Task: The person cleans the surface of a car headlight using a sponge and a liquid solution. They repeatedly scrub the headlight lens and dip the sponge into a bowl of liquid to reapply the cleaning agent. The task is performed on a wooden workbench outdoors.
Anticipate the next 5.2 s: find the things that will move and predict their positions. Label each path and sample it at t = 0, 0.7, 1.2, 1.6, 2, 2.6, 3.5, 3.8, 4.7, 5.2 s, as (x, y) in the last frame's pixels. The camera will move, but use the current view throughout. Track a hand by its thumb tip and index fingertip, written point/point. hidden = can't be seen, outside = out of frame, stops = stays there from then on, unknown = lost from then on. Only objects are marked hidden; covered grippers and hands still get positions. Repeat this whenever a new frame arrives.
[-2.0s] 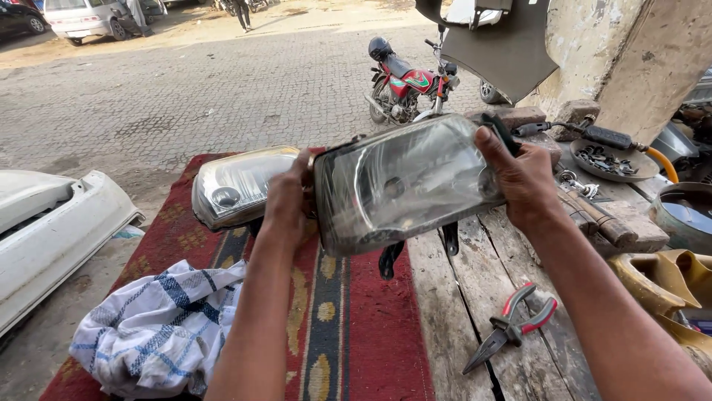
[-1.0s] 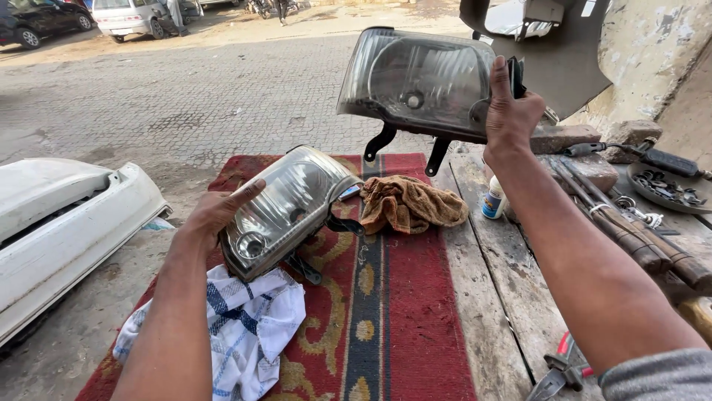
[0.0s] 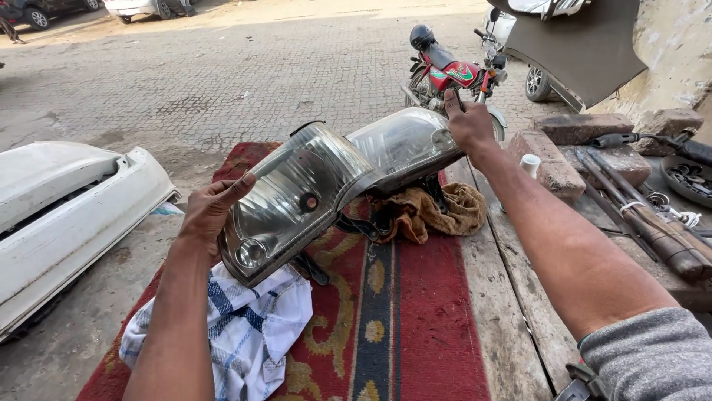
car headlight: (295, 203) (441, 206) (494, 228) (499, 239) (503, 241) (498, 242) (504, 244) (503, 244) (504, 244) (495, 242)
small dark scrubbing pad: (457, 101) (508, 83) (594, 136) (678, 179) outside outside outside outside outside outside
left hand: (253, 179)/(248, 190) (395, 165)/(376, 170) (477, 177)/(425, 181) (474, 175)/(459, 186) (475, 180)/(471, 195) (470, 181)/(465, 186) (478, 183)/(474, 198) (476, 184)/(473, 194) (476, 185)/(473, 196) (462, 181)/(463, 196)
right hand: (447, 92)/(445, 128) (501, 65)/(486, 98) (572, 137)/(566, 146) (681, 149)/(649, 164) outside outside outside outside outside outside

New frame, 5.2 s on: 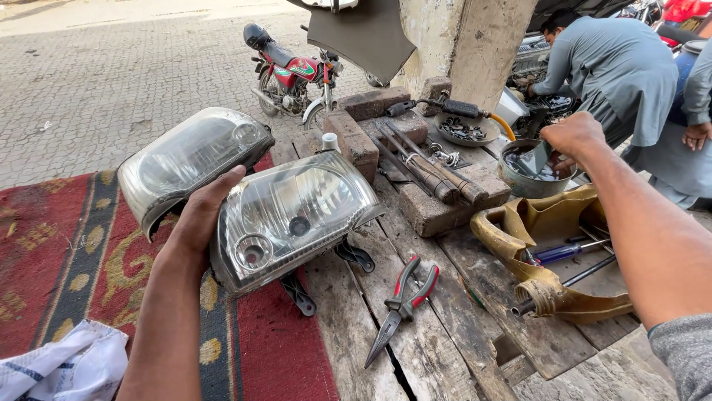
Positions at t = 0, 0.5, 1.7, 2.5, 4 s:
small dark scrubbing pad: (534, 158) (535, 153) (325, 187) (280, 200) (278, 221)
left hand: (247, 169)/(265, 183) (247, 169)/(268, 183) (227, 162)/(257, 178) (238, 173)/(255, 185) (236, 169)/(248, 195)
right hand: (544, 137)/(545, 142) (541, 145)/(539, 140) (324, 187)/(302, 168) (292, 220)/(274, 195) (296, 244)/(276, 208)

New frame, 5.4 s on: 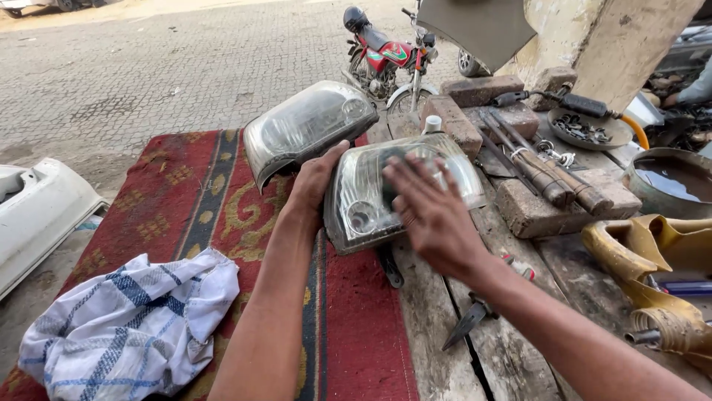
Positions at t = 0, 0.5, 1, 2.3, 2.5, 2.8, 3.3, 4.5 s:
small dark scrubbing pad: (395, 184) (440, 183) (410, 159) (382, 167) (418, 162) (434, 159) (452, 162) (408, 184)
left hand: (355, 143)/(358, 166) (352, 144)/(352, 169) (350, 132)/(363, 166) (348, 136)/(382, 162) (348, 139)/(377, 166) (355, 146)/(373, 162) (359, 150)/(364, 159) (360, 144)/(356, 181)
right hand: (401, 195)/(389, 164) (424, 218)/(417, 180) (412, 169)/(400, 146) (384, 193)/(370, 164) (410, 177)/(401, 152) (427, 181)/(418, 153) (443, 189)/(435, 160) (416, 194)/(408, 164)

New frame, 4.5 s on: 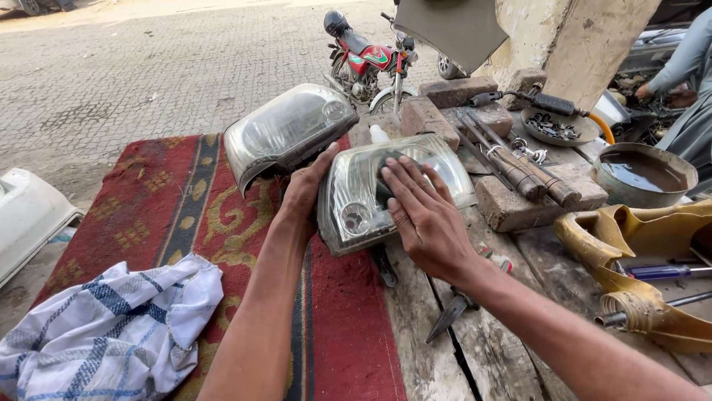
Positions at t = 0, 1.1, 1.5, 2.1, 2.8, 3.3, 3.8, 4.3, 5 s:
small dark scrubbing pad: (389, 180) (355, 178) (356, 216) (394, 195) (410, 147) (363, 166) (400, 144) (448, 177) (403, 178)
right hand: (397, 190)/(389, 160) (358, 213)/(340, 181) (374, 234)/(355, 202) (404, 213)/(391, 180) (402, 159)/(398, 136) (370, 172)/(363, 147) (391, 169)/(381, 147) (442, 205)/(435, 172) (404, 196)/(398, 165)

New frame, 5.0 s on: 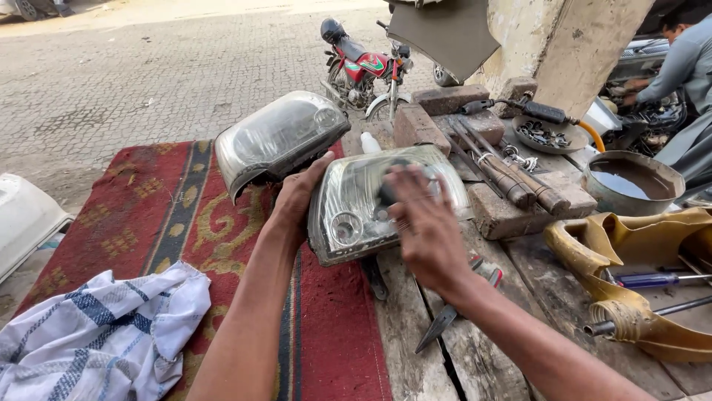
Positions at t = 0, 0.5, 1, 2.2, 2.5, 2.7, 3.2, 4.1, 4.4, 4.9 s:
car headlight: (387, 203) (382, 203) (385, 196) (386, 199) (386, 200) (387, 201) (385, 191) (363, 181) (359, 181) (352, 146)
small dark scrubbing pad: (393, 185) (396, 149) (374, 209) (371, 212) (405, 205) (383, 194) (406, 155) (378, 168) (334, 152) (359, 100)
left hand: (339, 154)/(336, 186) (337, 157)/(336, 187) (334, 154)/(336, 185) (338, 153)/(337, 185) (335, 155)/(334, 184) (336, 155)/(336, 185) (327, 135)/(349, 171) (316, 151)/(323, 155) (311, 153)/(313, 161) (313, 154)/(305, 145)
right hand: (393, 203)/(387, 172) (386, 166)/(378, 161) (388, 227)/(372, 192) (383, 228)/(370, 196) (414, 229)/(409, 192) (397, 216)/(389, 181) (414, 164)/(409, 147) (383, 184)/(382, 159) (346, 169)/(344, 140) (368, 110)/(357, 80)

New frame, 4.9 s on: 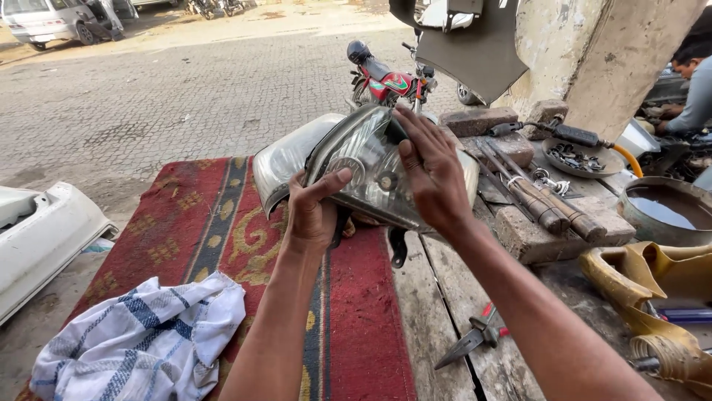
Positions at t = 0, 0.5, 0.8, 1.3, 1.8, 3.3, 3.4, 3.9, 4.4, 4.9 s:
car headlight: (387, 169) (398, 199) (384, 201) (406, 192) (408, 194) (409, 192) (407, 190) (407, 193) stops
small dark scrubbing pad: (396, 127) (377, 148) (345, 165) (405, 156) (383, 171) (388, 161) (383, 171) (409, 179) (438, 165) (431, 152)
left hand: (350, 177)/(342, 168) (340, 167)/(356, 136) (352, 185)/(349, 137) (376, 187)/(366, 140) (361, 153)/(378, 156) (360, 145)/(376, 160) (359, 147)/(372, 164) (355, 145)/(371, 156) (356, 143)/(369, 157) (356, 150)/(368, 168)
right hand: (404, 137)/(394, 108) (388, 158)/(370, 136) (355, 177)/(338, 149) (412, 168)/(405, 138) (388, 174)/(383, 154) (386, 202)/(380, 175) (390, 200)/(383, 170) (401, 212)/(407, 167) (426, 195)/(432, 155) (433, 176)/(438, 142)

